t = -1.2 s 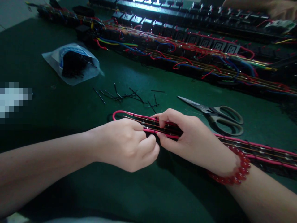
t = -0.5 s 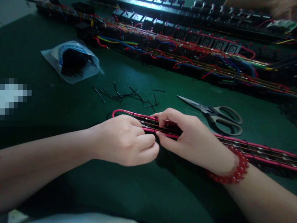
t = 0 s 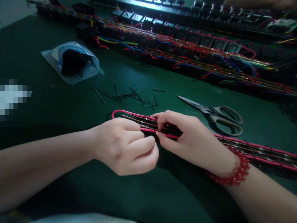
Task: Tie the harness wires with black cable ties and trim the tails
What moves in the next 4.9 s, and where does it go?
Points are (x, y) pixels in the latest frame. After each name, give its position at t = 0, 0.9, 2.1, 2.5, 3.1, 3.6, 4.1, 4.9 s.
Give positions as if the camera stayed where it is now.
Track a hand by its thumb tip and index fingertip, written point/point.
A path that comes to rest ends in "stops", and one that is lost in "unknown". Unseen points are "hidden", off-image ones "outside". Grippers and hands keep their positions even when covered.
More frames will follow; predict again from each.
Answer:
black socket strip with red wire loop: (223, 142) (227, 143) (227, 143) (220, 143) (212, 139) (207, 136) (205, 136) (200, 134)
grey-handled scissors: (213, 114) (213, 114) (213, 114) (213, 114) (217, 119) (222, 126) (224, 156) (218, 151)
left hand: (150, 148)/(153, 148) (150, 143)/(151, 144) (147, 148)/(152, 148) (151, 143)/(150, 144) (147, 133)/(146, 137) (146, 132)/(141, 136) stops
right hand: (160, 132)/(162, 134) (171, 118)/(163, 117) (172, 119)/(159, 119) unknown

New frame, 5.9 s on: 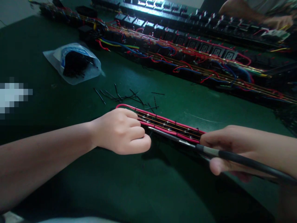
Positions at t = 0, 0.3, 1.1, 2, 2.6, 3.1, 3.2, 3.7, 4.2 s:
black socket strip with red wire loop: (196, 136) (197, 136) (194, 135) (194, 134) (192, 134) (193, 135) (196, 135) (204, 138) (204, 136)
grey-handled scissors: (211, 152) (213, 151) (211, 150) (210, 149) (210, 150) (209, 151) (210, 153) (204, 164) (198, 160)
left hand: (147, 136)/(141, 139) (148, 137)/(141, 141) (148, 135)/(142, 137) (147, 134)/(141, 136) (144, 131)/(138, 135) (143, 131)/(139, 135) (144, 131)/(139, 135) (144, 129)/(134, 131) (143, 129)/(136, 130)
right hand: (199, 167)/(208, 163) (200, 163)/(205, 165) (199, 154)/(202, 160) (200, 157)/(202, 158) (199, 161)/(210, 160) (193, 161)/(204, 162) (194, 167)/(208, 164) (187, 184)/(201, 178) (176, 173)/(192, 171)

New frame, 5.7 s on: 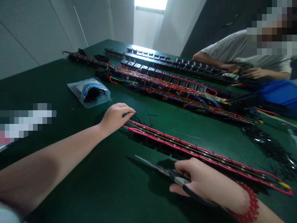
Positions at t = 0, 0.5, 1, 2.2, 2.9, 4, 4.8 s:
black socket strip with red wire loop: (190, 151) (189, 149) (188, 150) (187, 155) outside outside outside
grey-handled scissors: (176, 178) (198, 124) (187, 129) (185, 127) stops
left hand: (132, 112)/(134, 113) (138, 122)/(141, 117) (143, 138)/(144, 130) (143, 144)/(145, 132) (140, 129)/(148, 113) (138, 128)/(146, 119) (140, 128)/(145, 125)
right hand: (168, 186)/(180, 185) (205, 131)/(201, 129) (197, 135)/(192, 133) (181, 150)/(181, 140) outside outside (200, 122)/(203, 116)

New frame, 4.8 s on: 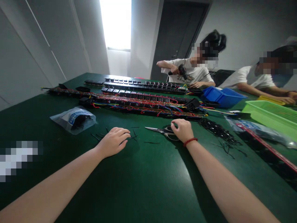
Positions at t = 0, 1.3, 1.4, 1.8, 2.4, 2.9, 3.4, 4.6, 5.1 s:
left hand: (126, 140)/(130, 137) (120, 112)/(117, 107) (119, 112)/(117, 107) (117, 111)/(115, 107) (118, 110)/(115, 106) (120, 110)/(117, 106) unknown

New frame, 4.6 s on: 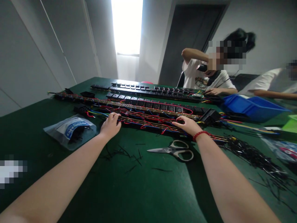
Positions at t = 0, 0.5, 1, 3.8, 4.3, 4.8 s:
black socket strip with multicolored wires: (152, 118) (152, 119) (152, 117) (145, 129) (144, 130) (163, 168)
left hand: (122, 121)/(120, 116) (122, 121)/(120, 116) (122, 121)/(120, 116) (117, 111)/(121, 112) (117, 110)/(120, 109) (128, 120)/(132, 118)

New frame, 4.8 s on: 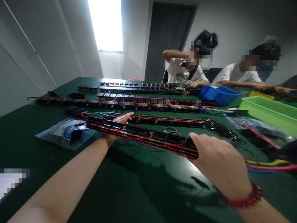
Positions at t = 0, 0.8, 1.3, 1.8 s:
black socket strip with multicolored wires: (162, 141) (190, 202) (179, 189) (180, 178)
left hand: (126, 114)/(128, 113) (161, 201)/(166, 182) (141, 188)/(153, 200) (150, 191)/(160, 198)

